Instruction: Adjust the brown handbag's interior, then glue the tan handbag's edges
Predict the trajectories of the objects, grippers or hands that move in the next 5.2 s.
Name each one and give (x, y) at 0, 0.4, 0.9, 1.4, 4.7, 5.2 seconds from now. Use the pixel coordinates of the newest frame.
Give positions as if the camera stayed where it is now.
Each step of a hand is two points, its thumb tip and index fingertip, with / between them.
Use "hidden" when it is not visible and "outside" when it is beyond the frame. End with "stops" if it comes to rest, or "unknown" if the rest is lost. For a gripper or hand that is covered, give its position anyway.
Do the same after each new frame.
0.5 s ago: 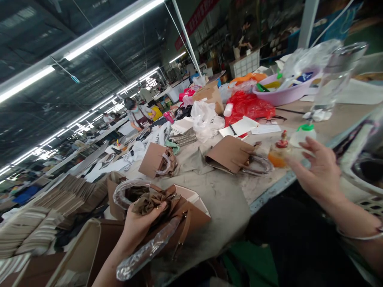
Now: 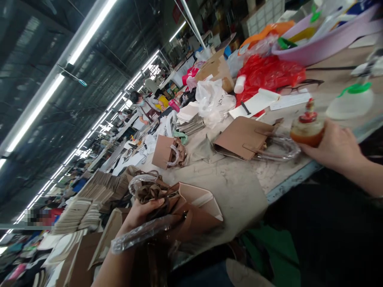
brown handbag with wrapped handles and pulled-out lining: (180, 214) (179, 217) (184, 221) (187, 221) hidden hidden
amber glue bottle with red nozzle: (308, 129) (280, 147) (227, 181) (220, 183) (231, 185) (231, 190)
left hand: (166, 199)/(168, 195) (151, 192)/(156, 198) (158, 192)/(164, 197) (162, 193)/(172, 197) unknown

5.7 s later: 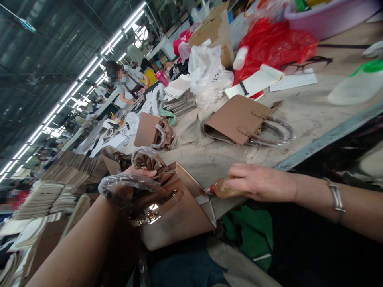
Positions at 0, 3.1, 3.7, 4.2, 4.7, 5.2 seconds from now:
brown handbag with wrapped handles and pulled-out lining: (172, 205) (169, 215) (172, 228) (173, 230) (173, 228) (159, 206)
amber glue bottle with red nozzle: (228, 188) (232, 191) (232, 193) (236, 196) (238, 197) (236, 184)
left hand: (157, 174)/(161, 175) (160, 204)/(160, 192) (163, 234)/(165, 217) (165, 238)/(167, 220) (163, 232)/(165, 215) (148, 208)/(151, 192)
right hand: (238, 186)/(228, 190) (236, 194)/(231, 186) (237, 195)/(230, 190) (238, 199)/(233, 190) (241, 200)/(235, 191) (238, 187)/(234, 176)

